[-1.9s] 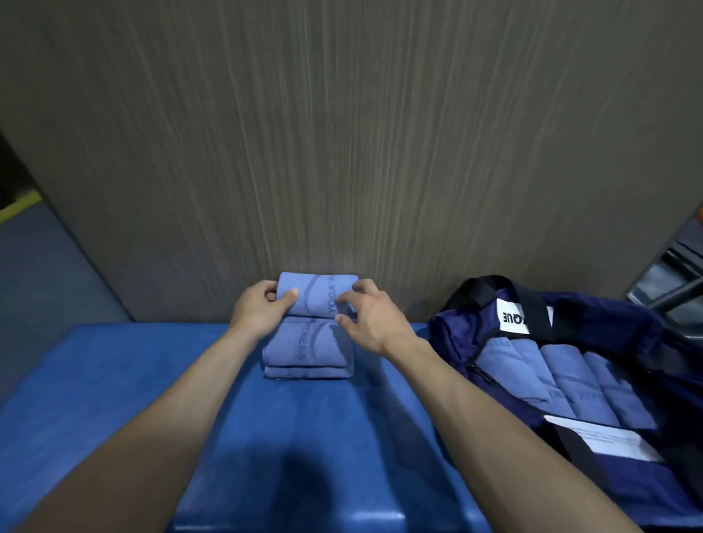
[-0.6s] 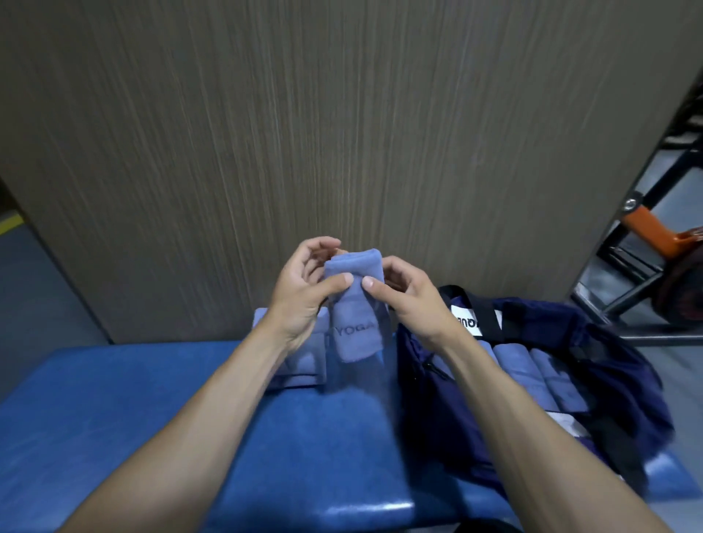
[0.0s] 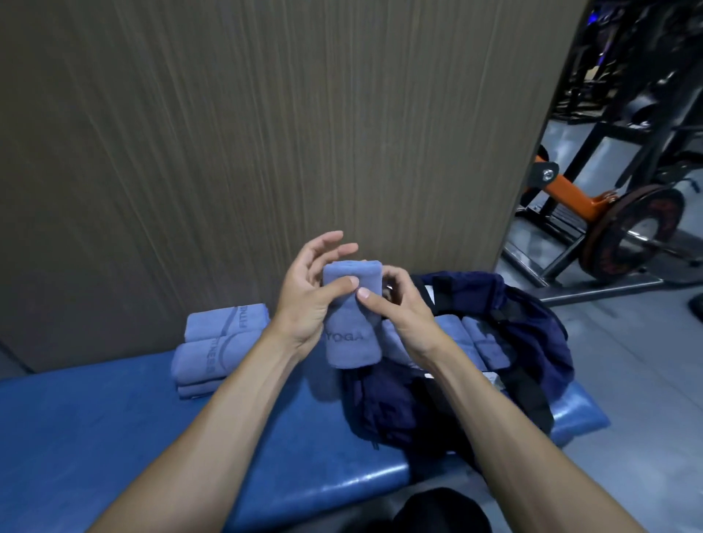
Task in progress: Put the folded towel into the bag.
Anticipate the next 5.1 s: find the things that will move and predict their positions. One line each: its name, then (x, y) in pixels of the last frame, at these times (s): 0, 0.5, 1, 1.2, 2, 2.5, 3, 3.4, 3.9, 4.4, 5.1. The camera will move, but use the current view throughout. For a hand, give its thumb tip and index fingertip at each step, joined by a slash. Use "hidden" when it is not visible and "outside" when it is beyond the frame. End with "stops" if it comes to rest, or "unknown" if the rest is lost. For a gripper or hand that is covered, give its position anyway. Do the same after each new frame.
folded blue towel: (353, 314) (451, 302) (430, 341) (422, 333) (410, 331) (426, 336) (424, 323) (423, 326) stops
folded blue towel: (214, 358) (214, 358) (214, 358) (214, 358) (214, 358) (214, 358) (214, 358) (214, 358) (210, 358) (210, 345) (275, 314)
left hand: (358, 282)/(344, 239) (401, 311)/(410, 298) (379, 330)/(369, 322) (379, 323)/(388, 285) (406, 364)/(394, 361) (425, 347)/(433, 337) (433, 346)/(436, 342) (320, 313)/(329, 311) (194, 352)/(184, 362) (200, 339)/(185, 339) (241, 258)/(236, 254)
right hand: (362, 295)/(368, 277) (450, 281)/(448, 295) (439, 319)/(441, 328) (434, 314)/(436, 323) (426, 324)/(433, 329) (444, 349)/(451, 355) (447, 357)/(461, 361) (369, 325)/(374, 331) (245, 358)/(236, 348) (239, 348)/(241, 348) (283, 289)/(291, 315)

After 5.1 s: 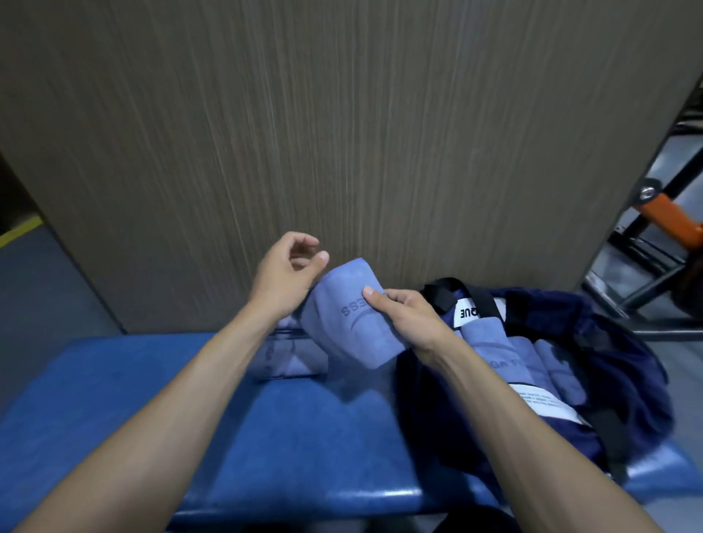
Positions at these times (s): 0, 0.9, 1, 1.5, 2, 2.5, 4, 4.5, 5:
folded blue towel: (354, 313) (443, 318) (454, 317) (534, 327) (541, 361) (529, 354) (555, 376) stops
folded blue towel: (290, 358) (290, 358) (290, 358) (290, 358) (290, 358) (290, 358) (289, 358) (297, 344) (493, 336)
left hand: (324, 254)/(319, 250) (442, 294)/(444, 291) (449, 292)/(453, 289) (530, 298)/(527, 298) (518, 380)/(519, 363) (516, 393)/(523, 340) (269, 355)/(255, 366) (293, 333)/(273, 320) (472, 306)/(454, 286)
right hand: (362, 290)/(364, 316) (442, 316)/(444, 317) (455, 313)/(456, 312) (531, 324)/(528, 330) (553, 351)/(559, 336) (546, 365)/(548, 343) (317, 364)/(315, 351) (324, 337)/(328, 318) (496, 323)/(494, 322)

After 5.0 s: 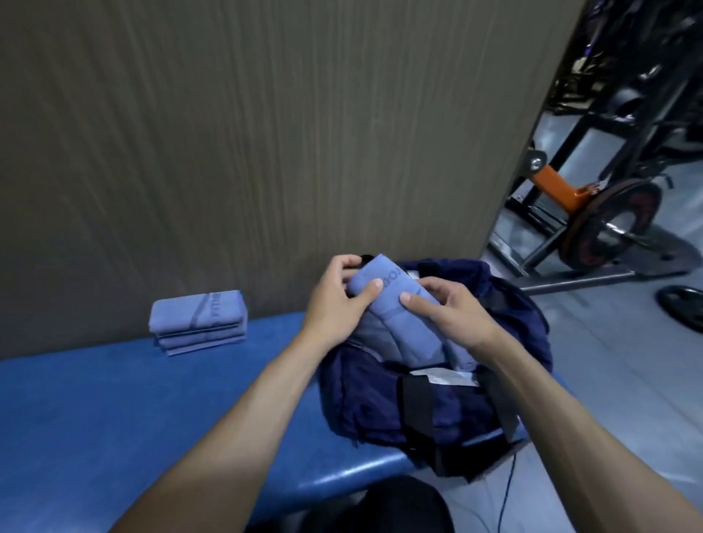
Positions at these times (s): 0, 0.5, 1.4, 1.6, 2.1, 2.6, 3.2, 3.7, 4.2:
folded blue towel: (400, 310) (483, 319) (486, 314) (480, 313) (486, 314) (477, 316) (475, 306) (484, 312) hidden
navy duffel bag: (435, 360) (435, 360) (435, 360) (435, 360) (435, 360) (435, 360) (435, 360) (431, 351) (439, 343)
left hand: (379, 282)/(362, 264) (479, 312)/(483, 295) (475, 344)/(452, 287) (474, 345)/(455, 309) (474, 346)/(457, 307) (467, 314)/(477, 288) (478, 322)/(477, 294) (471, 323)/(477, 297) (465, 328)/(475, 315)
right hand: (402, 296)/(401, 295) (501, 310)/(503, 323) (482, 302)/(500, 304) (479, 304)/(497, 302) (468, 300)/(482, 303) (474, 303)/(469, 306) (489, 316)/(493, 318) (478, 334)/(496, 311) (501, 299)/(518, 305)

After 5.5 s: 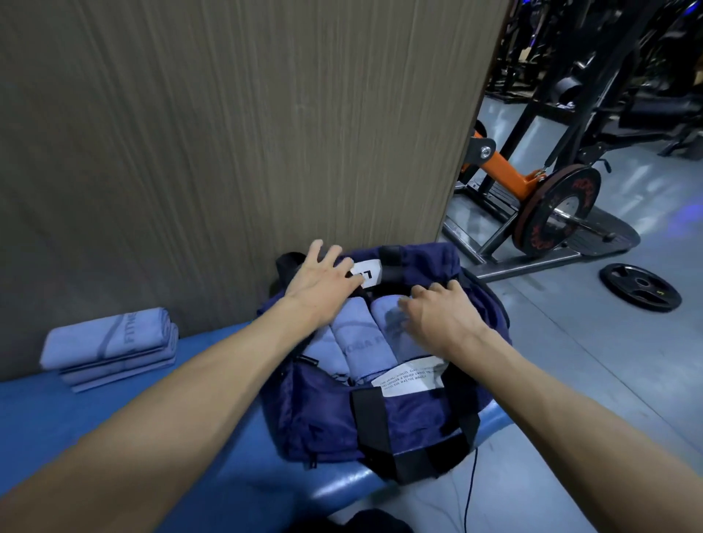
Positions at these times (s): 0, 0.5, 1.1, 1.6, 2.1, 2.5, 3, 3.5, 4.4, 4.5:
folded blue towel: (105, 337) (105, 337) (105, 337) (113, 336) (115, 338) (92, 313) (291, 267) (357, 327) (372, 331) (372, 331)
left hand: (336, 294)/(356, 276) (303, 309)/(296, 295) (262, 302)/(263, 285) (52, 342)/(34, 343) (72, 350)/(53, 339) (52, 316)/(11, 295) (244, 271)/(228, 259) (299, 336)/(322, 324) (162, 359)/(176, 353) (123, 368)/(134, 358)
right hand: (406, 313)/(404, 304) (349, 353)/(341, 328) (285, 317)/(302, 321) (143, 332)/(144, 319) (139, 348)/(138, 330) (126, 329)/(141, 312) (316, 251)/(307, 272) (372, 317)/(377, 329) (285, 319)/(306, 328) (240, 322)/(262, 331)

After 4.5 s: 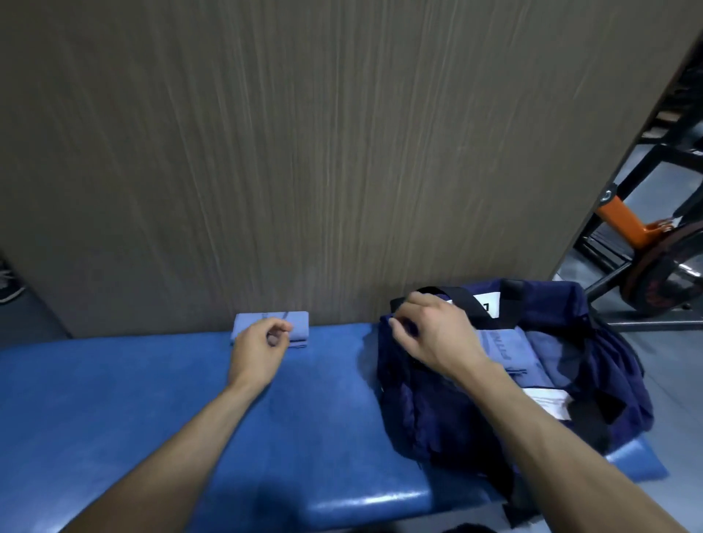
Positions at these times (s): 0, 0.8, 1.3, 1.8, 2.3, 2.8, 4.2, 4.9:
folded blue towel: (505, 355) (505, 355) (505, 355) (500, 351) (494, 350) (489, 351) (471, 346) (471, 346)
folded blue towel: (270, 326) (280, 327) (326, 267) (578, 325) (559, 325) (548, 348) (585, 356) (568, 355)
left hand: (281, 340)/(291, 334) (264, 326)/(246, 332) (302, 263)/(278, 251) (508, 357)/(501, 325) (460, 360)/(497, 338) (453, 361)/(497, 335) (551, 368)/(563, 357) (457, 371)/(438, 375)
right hand: (394, 319)/(405, 331) (303, 354)/(311, 327) (357, 271)/(364, 285) (610, 305)/(603, 320) (589, 318)/(575, 322) (589, 335)/(587, 348) (598, 390)/(595, 377) (468, 352)/(442, 339)

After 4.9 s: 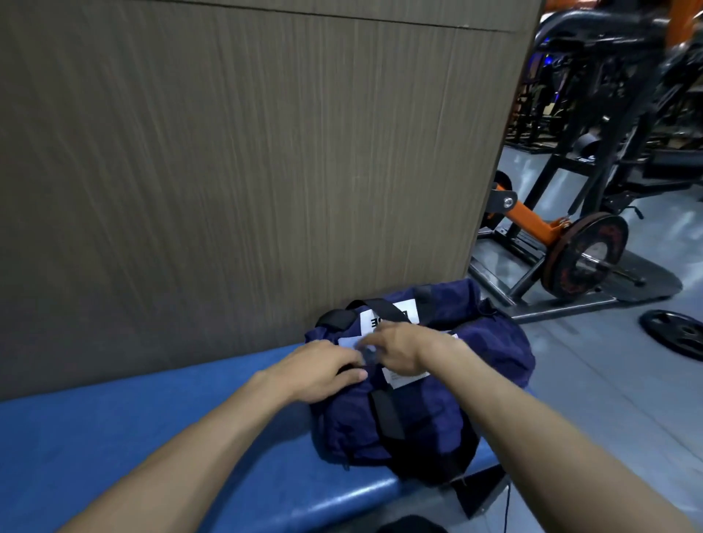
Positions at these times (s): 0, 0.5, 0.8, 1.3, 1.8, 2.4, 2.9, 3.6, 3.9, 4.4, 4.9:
folded blue towel: (441, 341) (424, 342) (424, 342) (424, 342) (424, 342) (424, 342) (424, 342) hidden hidden hidden hidden
navy duffel bag: (417, 379) (416, 375) (419, 376) (415, 378) (415, 378) (418, 376) (421, 371) (423, 364) (417, 357) (369, 363) (161, 410)
left hand: (365, 372)/(350, 378) (354, 361)/(325, 341) (351, 370)/(332, 354) (314, 389)/(310, 371) (319, 391)/(316, 381) (317, 356)/(311, 372) (317, 321)/(293, 340) (332, 327)/(308, 323) (323, 328)/(305, 327) (255, 305)/(239, 309) outside
right hand: (378, 354)/(358, 345) (386, 365)/(360, 356) (337, 339)/(347, 363) (335, 353)/(321, 360) (335, 363)/(327, 372) (330, 360)/(328, 353) (307, 348)/(320, 339) (323, 297)/(340, 313) (413, 281)/(427, 295) (486, 277)/(493, 295) (295, 288)/(305, 308)

